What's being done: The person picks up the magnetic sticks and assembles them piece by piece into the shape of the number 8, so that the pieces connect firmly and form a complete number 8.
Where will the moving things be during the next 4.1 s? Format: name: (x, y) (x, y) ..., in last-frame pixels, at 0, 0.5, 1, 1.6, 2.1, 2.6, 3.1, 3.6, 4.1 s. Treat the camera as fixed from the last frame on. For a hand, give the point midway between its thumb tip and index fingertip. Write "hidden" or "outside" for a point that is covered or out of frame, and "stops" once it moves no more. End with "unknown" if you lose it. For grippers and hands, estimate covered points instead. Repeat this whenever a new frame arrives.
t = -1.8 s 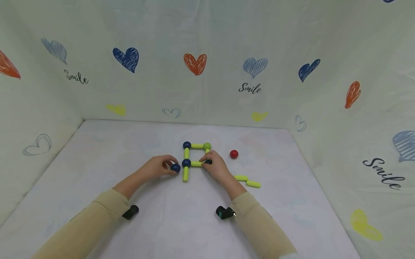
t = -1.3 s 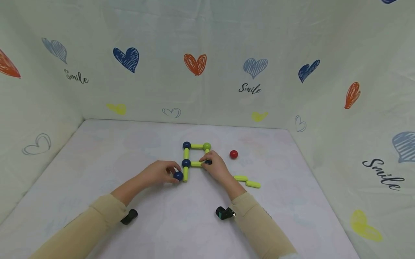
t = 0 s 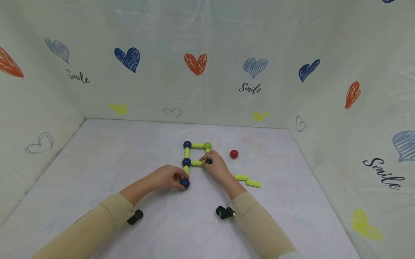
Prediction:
lime green magnetic stick: (241, 177) (241, 177) hidden hidden hidden (241, 178) (237, 177) (227, 177) (219, 178)
left hand: (184, 186) (184, 186) (187, 185) (188, 182) (188, 183) (188, 183) (188, 183) (189, 180) (189, 178)
right hand: (198, 163) (200, 163) (212, 164) (222, 172) (229, 179) (235, 180) (231, 179) (221, 179) (212, 180)

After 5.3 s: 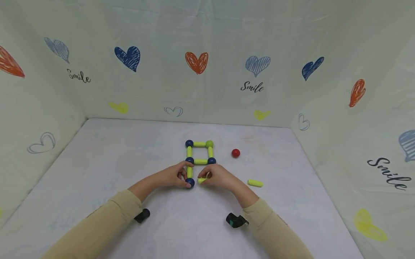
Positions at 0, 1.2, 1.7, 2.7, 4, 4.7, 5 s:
right hand: (197, 183) (196, 185) (198, 184) (224, 163) (232, 153) (232, 155) (230, 157)

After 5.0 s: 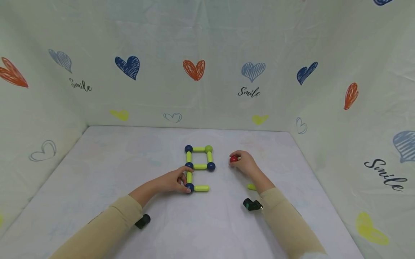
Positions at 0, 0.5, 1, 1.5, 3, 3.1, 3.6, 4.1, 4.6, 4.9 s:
red magnetic ball: (233, 159) (229, 166) (225, 172) (221, 178) (214, 187) stops
right hand: (228, 161) (225, 168) (220, 175) (215, 182) (209, 191) (209, 191) (209, 190) (220, 186) (231, 183) (237, 183)

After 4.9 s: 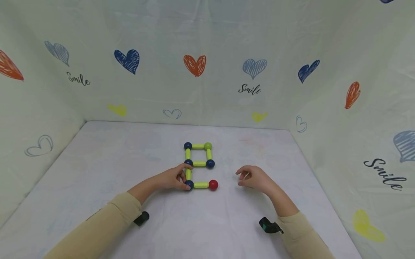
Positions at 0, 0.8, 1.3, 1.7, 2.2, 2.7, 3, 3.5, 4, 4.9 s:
lime green magnetic stick: hidden (252, 183) (252, 184) (252, 184) (251, 183) (244, 181) (240, 181) (231, 180) (225, 175) (216, 172)
right hand: (236, 181) (246, 183) (249, 187) (249, 187) (248, 186) (240, 183) (234, 183) (226, 181) (219, 175) (212, 169)

